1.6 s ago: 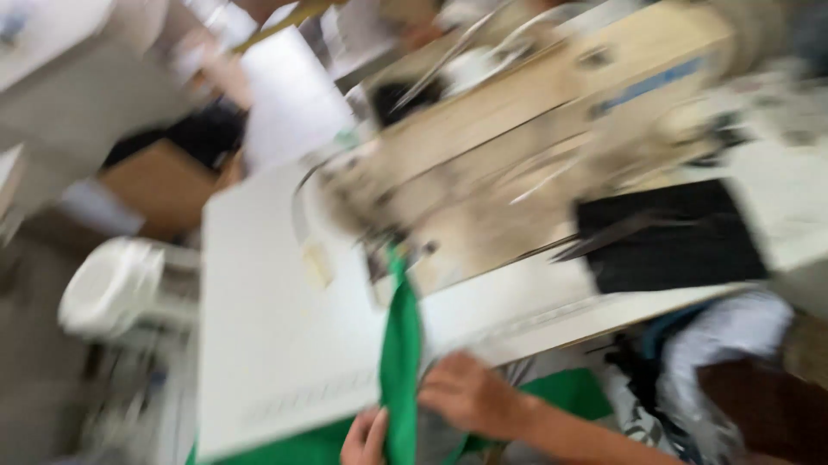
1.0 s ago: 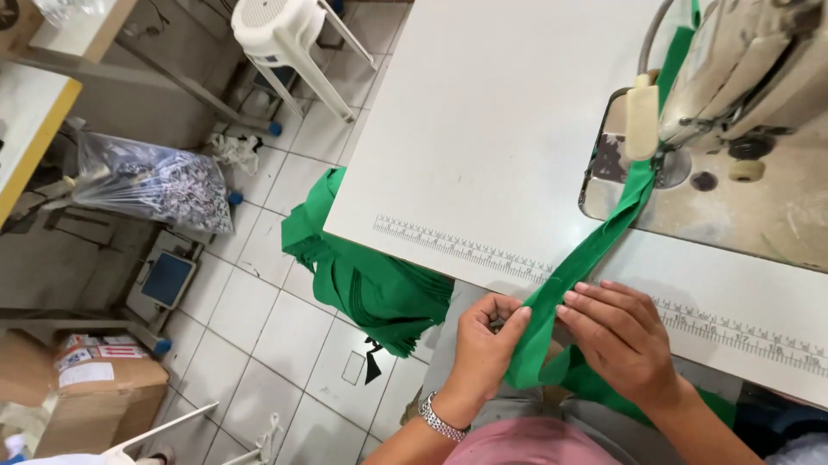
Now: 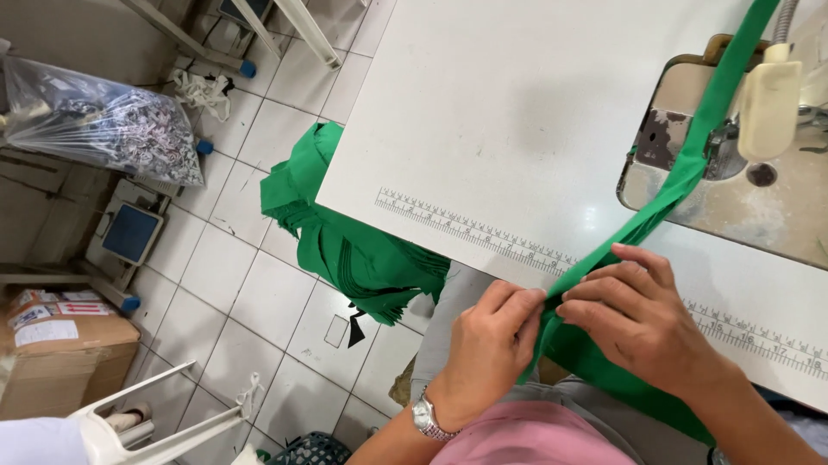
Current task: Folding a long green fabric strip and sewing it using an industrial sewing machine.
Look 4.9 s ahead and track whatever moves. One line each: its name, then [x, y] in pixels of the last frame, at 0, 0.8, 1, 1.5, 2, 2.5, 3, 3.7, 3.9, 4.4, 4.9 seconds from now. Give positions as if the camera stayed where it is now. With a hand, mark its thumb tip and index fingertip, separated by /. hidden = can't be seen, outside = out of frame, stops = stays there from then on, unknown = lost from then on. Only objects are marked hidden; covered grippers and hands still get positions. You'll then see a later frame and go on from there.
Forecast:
long green fabric strip: [589, 265] [609, 254] [626, 247] [631, 258] [617, 267] [646, 245] [656, 247] [657, 245] [666, 234] [665, 240] [658, 242]
left hand: [537, 307]/[546, 294] [552, 312]/[552, 312] [553, 309]/[559, 309] [570, 313]/[572, 316] [568, 315]/[573, 318] [585, 324]/[585, 329] [600, 340]/[592, 348] [595, 340]/[588, 347] [596, 339]/[588, 345] stops
right hand: [572, 310]/[566, 312] [573, 294]/[580, 313] [583, 298]/[595, 306] [646, 263]/[623, 257] [626, 239]/[612, 260] [623, 294]/[620, 290] [666, 255]/[662, 245] [682, 205]/[672, 199] [692, 185]/[696, 189] [645, 303]/[636, 292] [647, 287]/[644, 268]

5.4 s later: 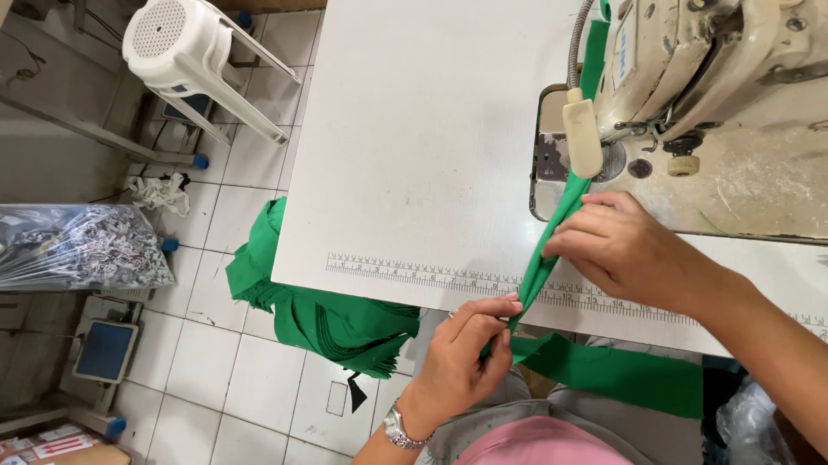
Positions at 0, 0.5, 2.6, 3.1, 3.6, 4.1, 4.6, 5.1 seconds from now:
long green fabric strip: [543, 256] [539, 259] hidden hidden [580, 239] [553, 260] [546, 264] [545, 260]
right hand: [562, 255]/[546, 256] [553, 236]/[538, 241] unknown

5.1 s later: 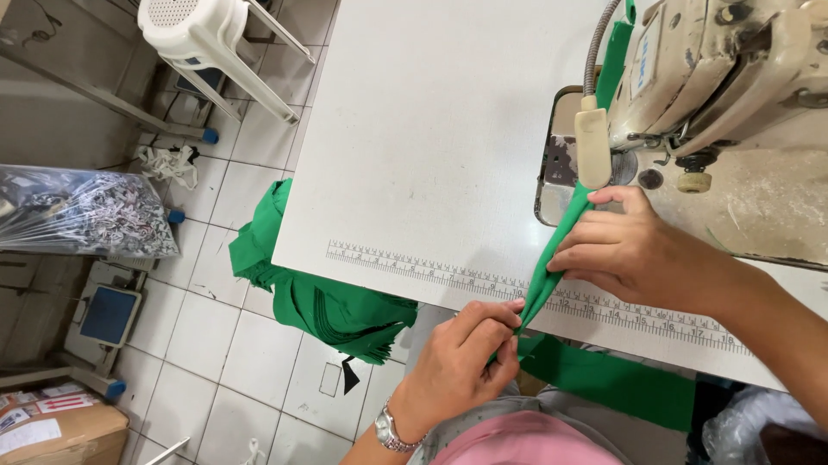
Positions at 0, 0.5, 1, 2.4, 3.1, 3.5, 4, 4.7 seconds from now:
long green fabric strip: [549, 262] [549, 261] [559, 260] [601, 233] stops
left hand: [512, 336]/[505, 342] [512, 336]/[506, 341] [528, 339]/[522, 346] [598, 220]/[597, 225] [596, 220]/[593, 226] [592, 224]/[599, 224] [597, 231]/[602, 228] [595, 240]/[601, 235]
right hand: [564, 274]/[558, 272] [565, 266]/[544, 259] [573, 260]/[563, 260] [607, 286]/[601, 281] [601, 277]/[604, 277] stops

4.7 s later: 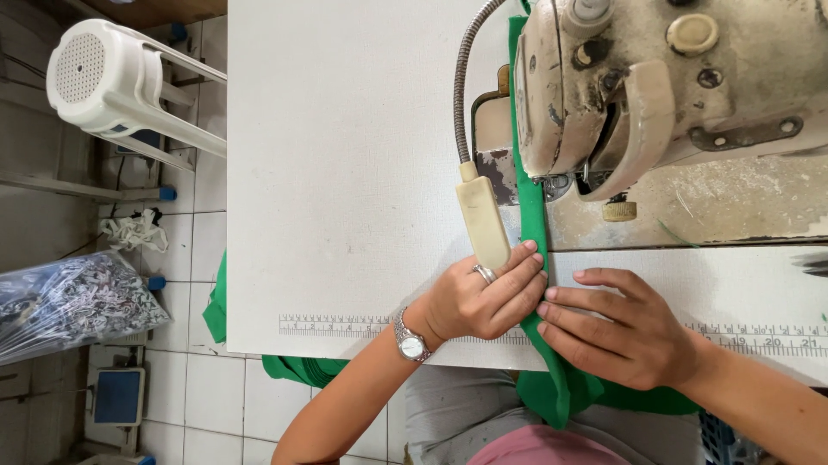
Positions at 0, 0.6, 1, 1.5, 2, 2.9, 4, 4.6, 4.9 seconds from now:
long green fabric strip: [541, 274] [534, 273] [535, 277] [532, 266] [534, 261] [536, 264] [538, 225] [547, 224] [537, 249]
left hand: [535, 290]/[542, 277] [526, 253]/[532, 234] [549, 255]/[546, 224] [545, 238]/[543, 213] [546, 218]/[545, 194] [542, 229]/[548, 209] [524, 194]/[528, 154] [528, 82]/[525, 31] [528, 222]/[503, 220]
right hand: [549, 333]/[546, 329] [548, 337]/[540, 330] [551, 336]/[541, 329] [547, 314]/[539, 312] [548, 293]/[539, 291] [551, 268]/[543, 269] [552, 202]/[541, 205] [566, 209]/[562, 210] [555, 243]/[537, 208]

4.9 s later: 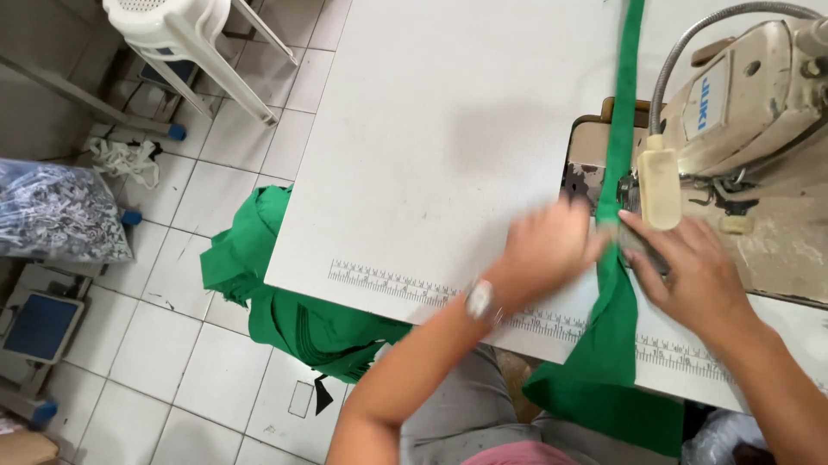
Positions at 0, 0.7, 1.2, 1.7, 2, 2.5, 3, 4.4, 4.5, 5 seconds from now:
long green fabric strip: [611, 258] [570, 325] [553, 316] [537, 331] [539, 331] [542, 328] [536, 325] [598, 315] [599, 311] [615, 310]
left hand: [610, 231]/[577, 228] [509, 414]/[499, 399] [474, 391]/[482, 376] [482, 363]/[468, 373] [489, 375]/[487, 365] [482, 375]/[486, 361] [485, 385]/[494, 364] [568, 418]/[564, 406] [568, 417]/[567, 409] [589, 438]/[592, 431]
right hand: [630, 256]/[625, 220] [575, 400]/[556, 388] [535, 387]/[537, 375] [533, 396]/[526, 386] [529, 391]/[519, 380] [518, 392]/[511, 382] [513, 372]/[510, 372] [593, 345]/[595, 331] [592, 346]/[591, 333] [621, 282]/[623, 266]

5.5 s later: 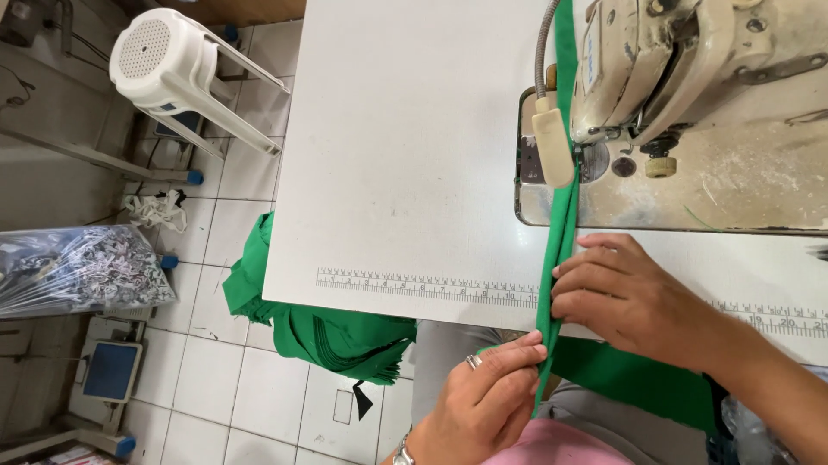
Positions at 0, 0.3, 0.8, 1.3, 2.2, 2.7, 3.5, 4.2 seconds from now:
long green fabric strip: [556, 258] [549, 262] [544, 257] [556, 247] [578, 241] [576, 231] [569, 245] [567, 245]
left hand: [529, 383]/[534, 378] [518, 376]/[521, 374] [505, 369]/[511, 367] [526, 381]/[526, 376] [578, 385]/[568, 385] [542, 207]/[585, 195] [561, 197]/[581, 216] [551, 208]/[586, 221]
right hand: [563, 315]/[556, 312] [564, 296]/[547, 292] [555, 278]/[532, 276] [564, 298]/[541, 290] [591, 305]/[578, 295] [587, 306]/[579, 300] [584, 307]/[574, 310] [580, 305]/[569, 309]

